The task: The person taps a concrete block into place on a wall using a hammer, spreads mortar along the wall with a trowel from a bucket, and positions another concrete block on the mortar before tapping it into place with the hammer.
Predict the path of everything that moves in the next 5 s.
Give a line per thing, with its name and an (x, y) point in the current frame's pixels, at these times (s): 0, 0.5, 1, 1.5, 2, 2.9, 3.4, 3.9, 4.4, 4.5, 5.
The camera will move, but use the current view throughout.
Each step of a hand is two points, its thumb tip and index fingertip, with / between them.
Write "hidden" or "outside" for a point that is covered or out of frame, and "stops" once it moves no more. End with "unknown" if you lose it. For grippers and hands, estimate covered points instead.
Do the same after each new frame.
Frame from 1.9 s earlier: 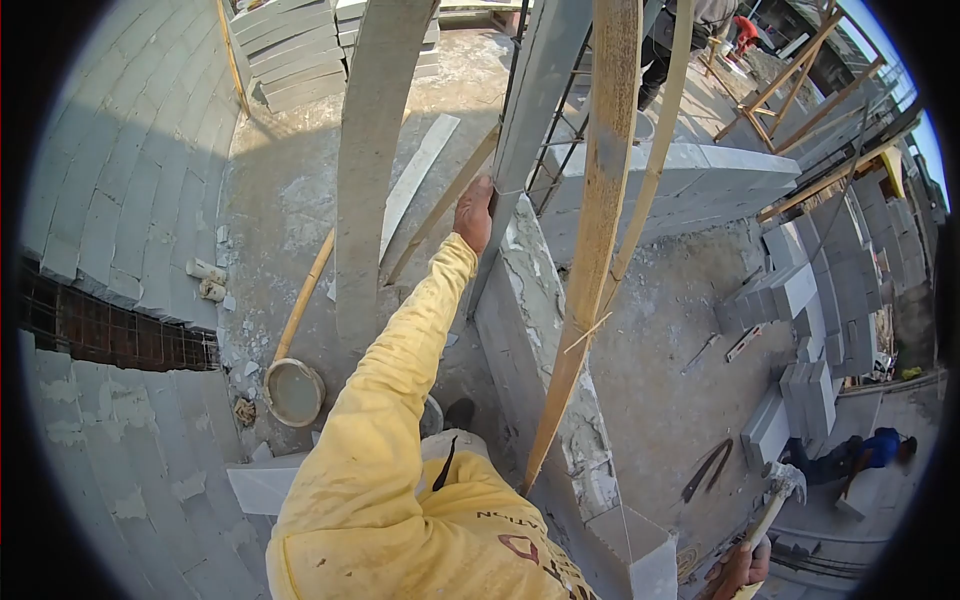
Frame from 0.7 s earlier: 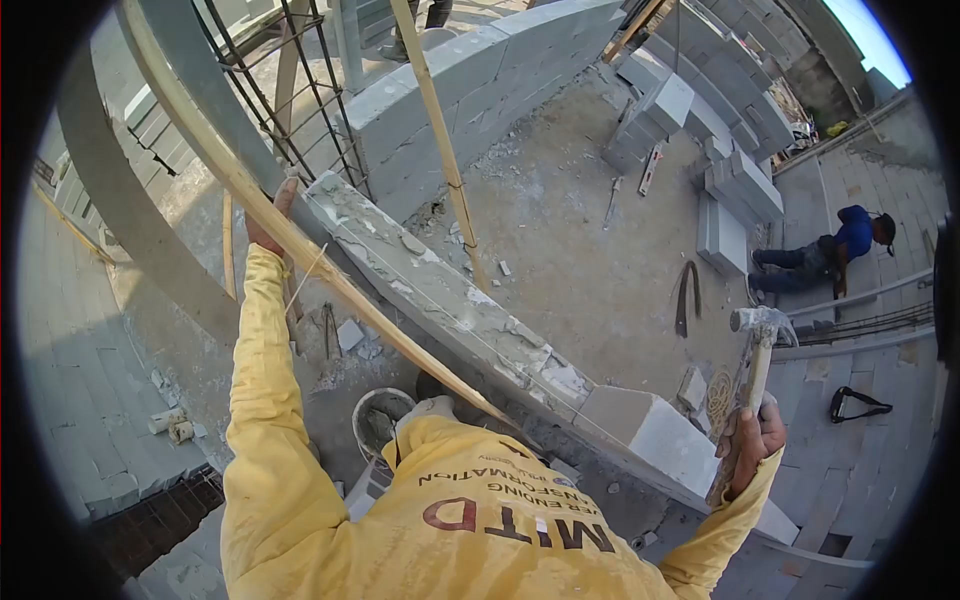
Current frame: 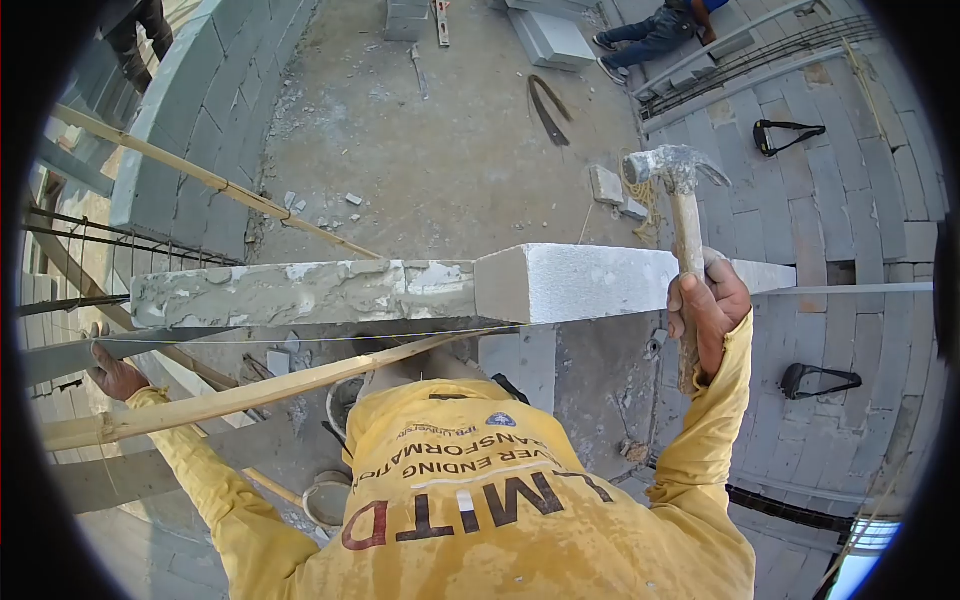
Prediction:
claw hammer with wooden handle: (689, 244) (690, 283) (696, 294) (687, 303) (603, 301) (465, 303) (513, 310) (734, 303) (733, 300) (748, 308) (714, 342)
left hand: (94, 345)/(91, 335) (95, 343)/(94, 330) (102, 343)/(102, 332) (103, 345)/(101, 336) (102, 346)/(98, 333) (212, 268)/(191, 257) (404, 316)/(385, 288) (475, 409)/(462, 386) (550, 423)/(541, 397) (591, 411)/(584, 383) (735, 309)/(746, 296)
right hand: (686, 269)/(677, 252) (687, 299)/(682, 291) (691, 308)/(687, 306) (680, 318)/(677, 314) (564, 344)/(589, 320) (487, 349)/(493, 304) (528, 361)/(547, 309) (723, 336)/(736, 327) (722, 319)/(730, 315) (736, 327)/(738, 326) (710, 338)/(702, 339)

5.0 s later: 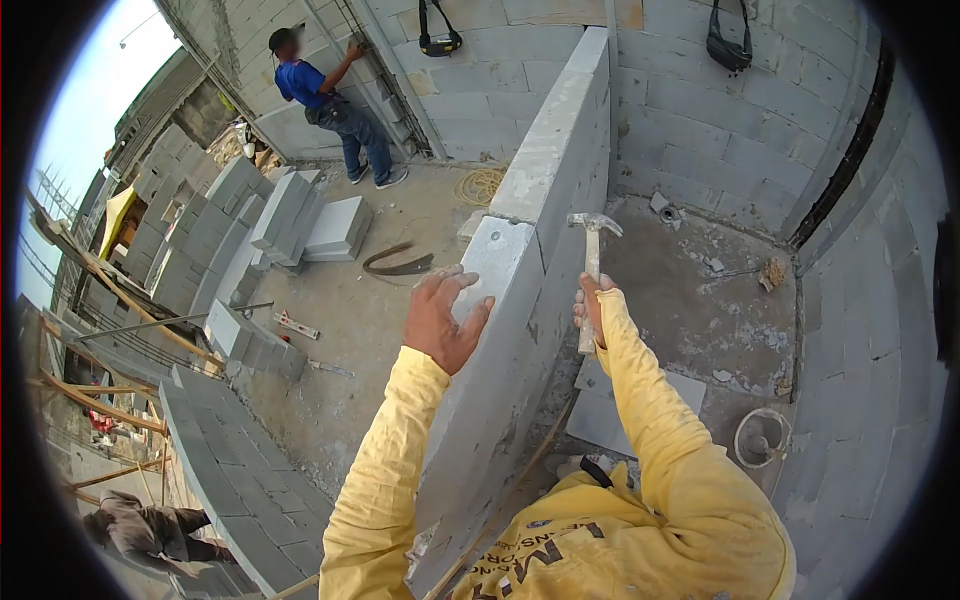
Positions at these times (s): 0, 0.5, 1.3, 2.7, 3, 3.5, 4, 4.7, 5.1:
claw hammer with wooden handle: (593, 262) (593, 284) (599, 233) (598, 210) (598, 136) (482, 227) (420, 348) (430, 455) (493, 491)
left hand: (483, 307)/(471, 280) (539, 231)/(522, 206) (539, 229)/(516, 203) (479, 303)/(451, 271) (402, 434)/(374, 413) (380, 450)/(376, 447) (372, 451)/(377, 451) (348, 455)/(364, 446) (354, 456)/(373, 453)
right hand: (582, 273)/(582, 282) (572, 285)/(570, 294) (587, 259)/(598, 254) (610, 248)/(620, 237) (587, 219)/(579, 194) (506, 296)/(511, 264) (467, 403)/(468, 360) (473, 463)/(466, 433) (514, 492)/(500, 481)

